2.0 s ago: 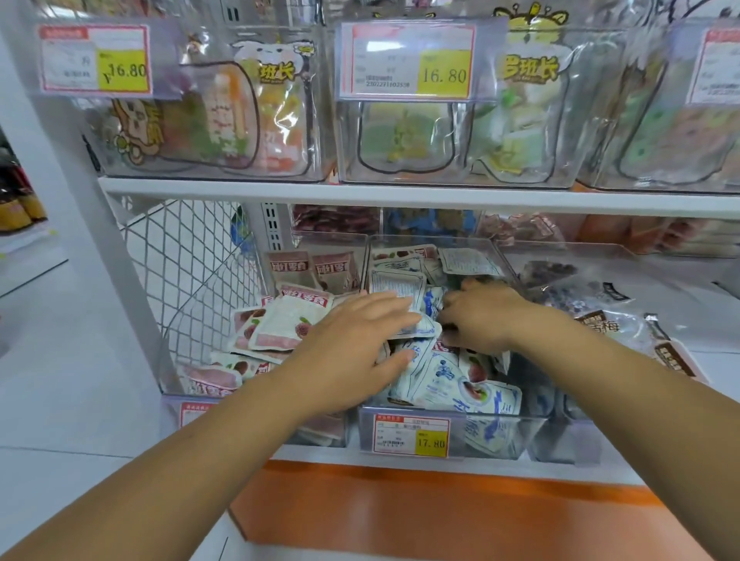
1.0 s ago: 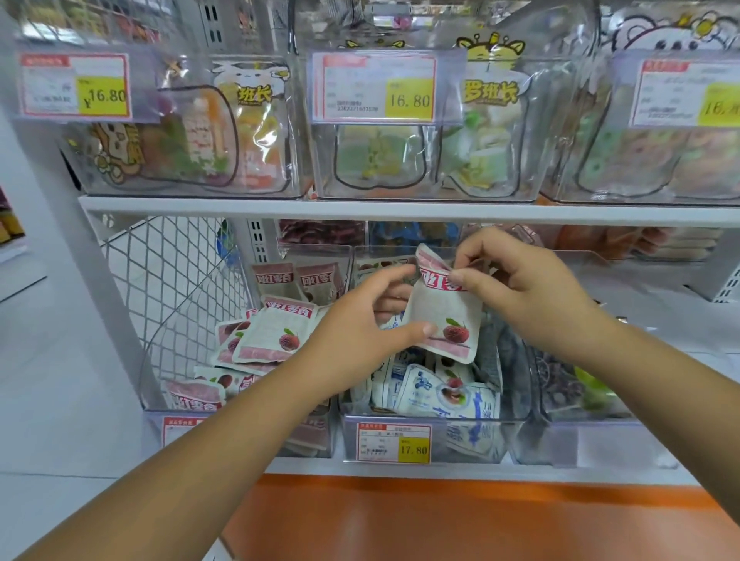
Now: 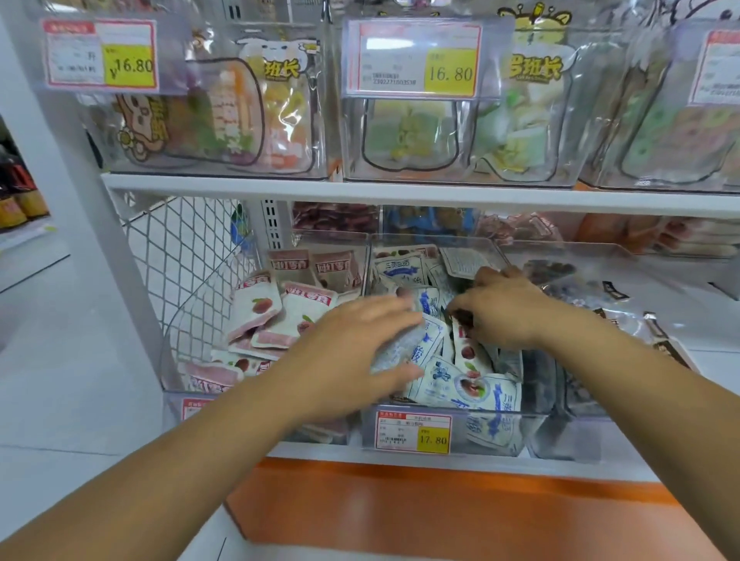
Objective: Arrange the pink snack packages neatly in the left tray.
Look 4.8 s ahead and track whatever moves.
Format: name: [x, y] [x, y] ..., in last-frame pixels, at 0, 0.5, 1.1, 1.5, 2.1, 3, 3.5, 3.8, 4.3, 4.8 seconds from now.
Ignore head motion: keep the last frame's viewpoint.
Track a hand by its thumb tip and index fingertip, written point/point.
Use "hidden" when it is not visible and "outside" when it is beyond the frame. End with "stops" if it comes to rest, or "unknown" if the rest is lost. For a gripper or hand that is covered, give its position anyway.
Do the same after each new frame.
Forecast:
pink and white snack packet: [468, 347] [468, 306] [289, 298] [268, 306] [268, 306] [268, 306] [268, 306] hidden hidden hidden
pink and white snack packet: [405, 253] [405, 253] [405, 253] [405, 253] [391, 254] [405, 298] [353, 296] [327, 296] stops
left hand: [424, 363]/[431, 303] [432, 353]/[430, 295] [303, 290]/[290, 260] [375, 323]/[376, 279] [373, 317]/[375, 273] [381, 302]/[389, 295] [372, 313]/[374, 273] [376, 352]/[387, 296] [378, 358]/[383, 301] [466, 387]/[472, 352]
right hand: [467, 326]/[443, 309] [480, 275]/[486, 271] [413, 315]/[405, 303] [428, 367]/[418, 349] [408, 247]/[400, 245] [433, 298]/[427, 264] [380, 385]/[363, 356] [430, 332]/[417, 315] [428, 358]/[399, 310] [490, 400]/[462, 341]

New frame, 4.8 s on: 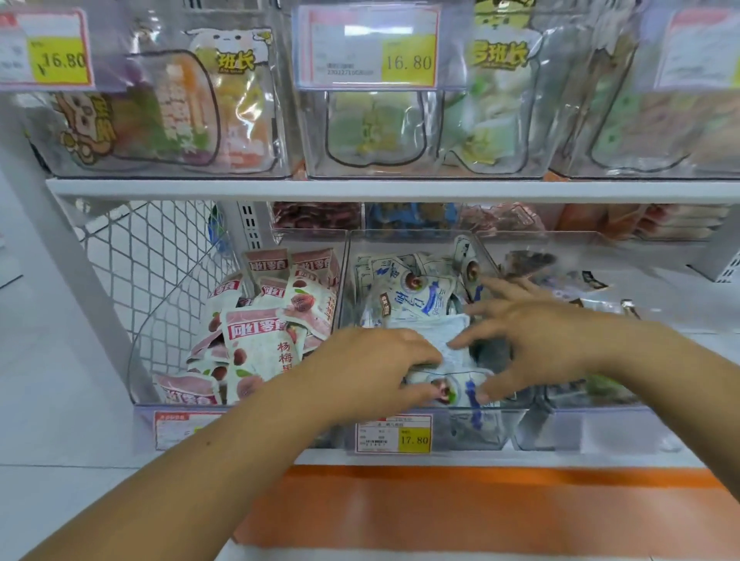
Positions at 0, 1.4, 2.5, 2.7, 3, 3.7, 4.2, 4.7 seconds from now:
pink and white snack packet: hidden [443, 363] [337, 296] [274, 302] [265, 299] [265, 299] hidden hidden
clear plum packet with green fruit print: hidden hidden [373, 389] [373, 389] [381, 371] [385, 340] [267, 278] [304, 272]
clear plum packet with green fruit print: hidden hidden hidden hidden hidden hidden [374, 287] [402, 276]
left hand: [444, 385]/[451, 348] [422, 394]/[433, 382] [331, 273]/[317, 237] [277, 302]/[263, 254] [347, 338]/[356, 300] [375, 365]/[368, 287] [271, 288]/[269, 269] [309, 293]/[306, 266]
right hand: [469, 396]/[441, 338] [434, 361]/[414, 352] [412, 288]/[403, 270] [381, 378]/[369, 345] [380, 366]/[373, 340] [392, 314]/[392, 317] [370, 293]/[355, 276] [419, 278]/[410, 247]

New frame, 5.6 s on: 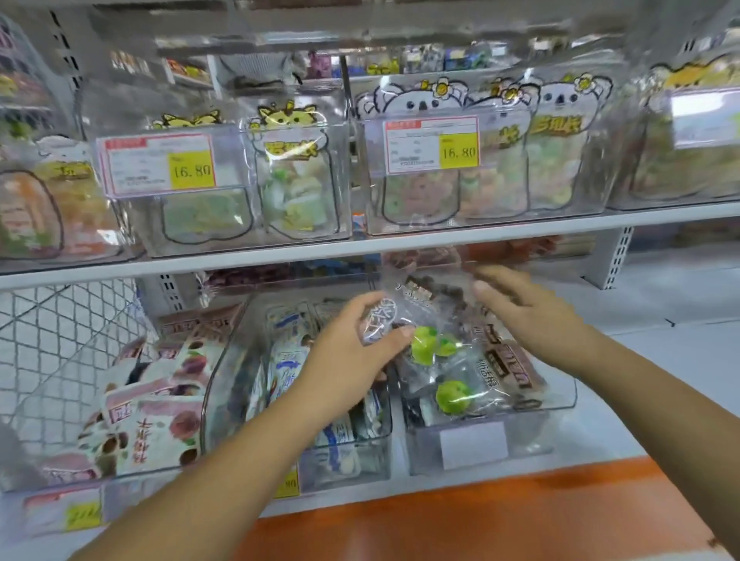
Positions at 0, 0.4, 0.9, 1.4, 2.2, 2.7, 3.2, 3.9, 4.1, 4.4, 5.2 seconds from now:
clear plum packet with green fruit print: [414, 330] [449, 383] [434, 387] stops
clear plum packet with green fruit print: [449, 327] [440, 340] stops
blue and white snack packet: hidden hidden hidden hidden hidden hidden [282, 416] [308, 403] [307, 356] [323, 381] [295, 373]
left hand: [411, 326]/[391, 291] [434, 378]/[432, 333] [267, 355]/[273, 321] [213, 413]/[226, 355] [208, 419]/[223, 355] [214, 421]/[226, 357] [220, 390]/[240, 341] [226, 391]/[241, 336] [263, 393]/[275, 336] [332, 418]/[352, 366] [341, 435]/[343, 442]
right hand: [472, 287]/[462, 274] [487, 320]/[476, 308] [429, 320]/[415, 288] [274, 419]/[254, 380] [261, 383]/[257, 353] [254, 417]/[262, 414] [271, 370]/[281, 321] [275, 419]/[305, 388] [268, 343]/[298, 308] [348, 376]/[337, 366] [355, 384]/[345, 369]

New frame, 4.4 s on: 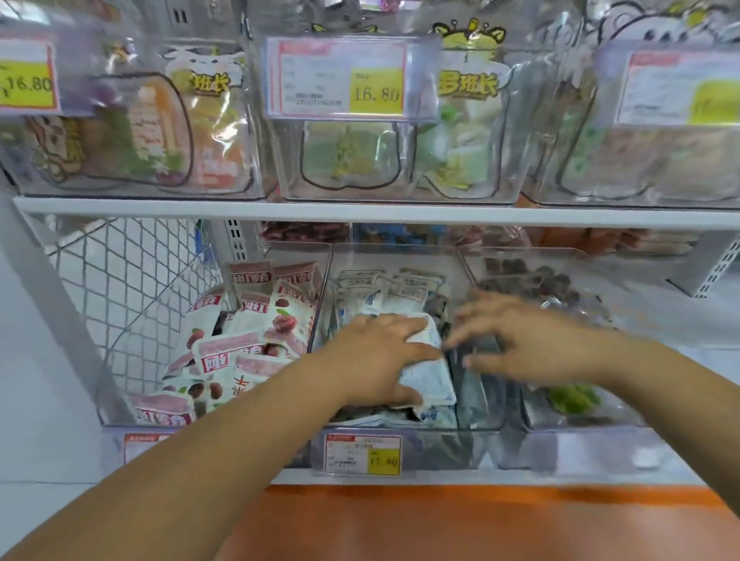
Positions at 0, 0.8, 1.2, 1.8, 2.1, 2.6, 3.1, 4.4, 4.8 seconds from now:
blue and white snack packet: [419, 359] [385, 348] stops
pink and white snack packet: hidden hidden [636, 385] [636, 385] [628, 379] [634, 371] [658, 359] [272, 335] [272, 335]
left hand: [424, 398]/[445, 346] [447, 421]/[440, 426] [454, 386]/[457, 356] [590, 393]/[588, 289] [574, 377]/[585, 295] [595, 408]/[596, 324] [661, 385]/[657, 325] [468, 342]/[457, 294] [630, 428]/[617, 338]
right hand: [455, 358]/[437, 345] [460, 367]/[444, 349] [575, 312]/[547, 286] [584, 347]/[586, 281] [645, 384]/[616, 359] [643, 360]/[613, 318] [646, 322]/[658, 300] [622, 325]/[604, 300] [639, 389]/[603, 366]

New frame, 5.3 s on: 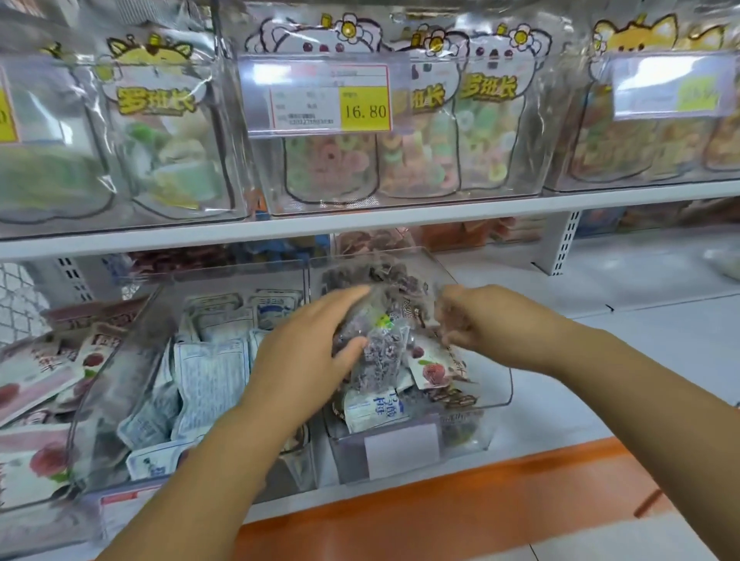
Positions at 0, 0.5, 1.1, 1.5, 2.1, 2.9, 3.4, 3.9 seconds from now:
pink and white snack packet: [432, 362] [420, 363] [437, 319] [138, 332] [15, 382] stops
blue and white snack packet: [375, 408] [375, 408] [375, 408] [375, 408] [375, 408] [363, 400] [354, 328] [213, 360]
left hand: [369, 333]/[372, 275] [373, 342]/[376, 285] [434, 368]/[405, 284] [118, 326]/[105, 304] [206, 343]/[197, 301] [334, 397]/[333, 334] [355, 397]/[336, 313] [243, 364]/[198, 296]
right hand: [444, 339]/[433, 320] [425, 362]/[428, 357] [468, 265]/[467, 276] [353, 337]/[343, 294] [409, 378]/[396, 376] [356, 384]/[340, 375] [362, 290]/[367, 292] [336, 353]/[332, 325]

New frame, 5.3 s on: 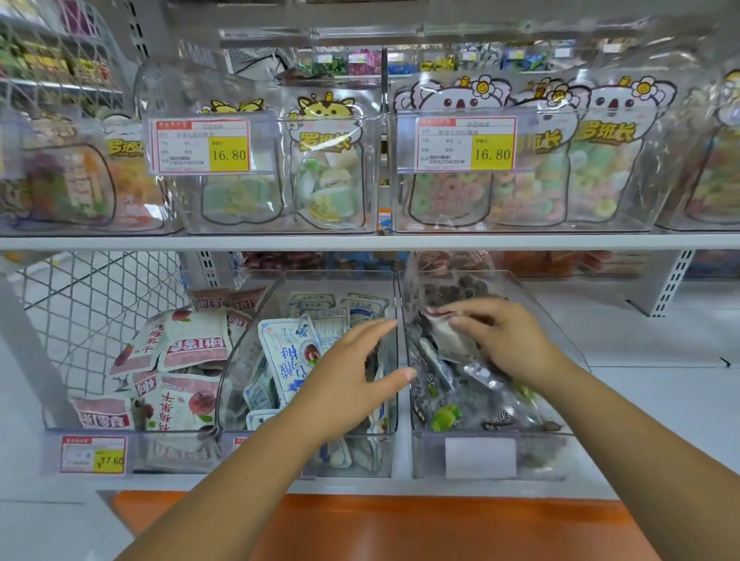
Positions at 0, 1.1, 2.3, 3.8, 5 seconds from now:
pink and white snack packet: [451, 332] [142, 305] [214, 317] stops
left hand: [415, 369]/[401, 314] [165, 302]/[154, 277] [290, 313]/[288, 289] [420, 367]/[413, 318] [428, 340]/[414, 291]
right hand: [451, 317]/[436, 311] [382, 321]/[370, 295] [439, 331]/[447, 348] [458, 336]/[452, 344] [472, 312]/[469, 319]

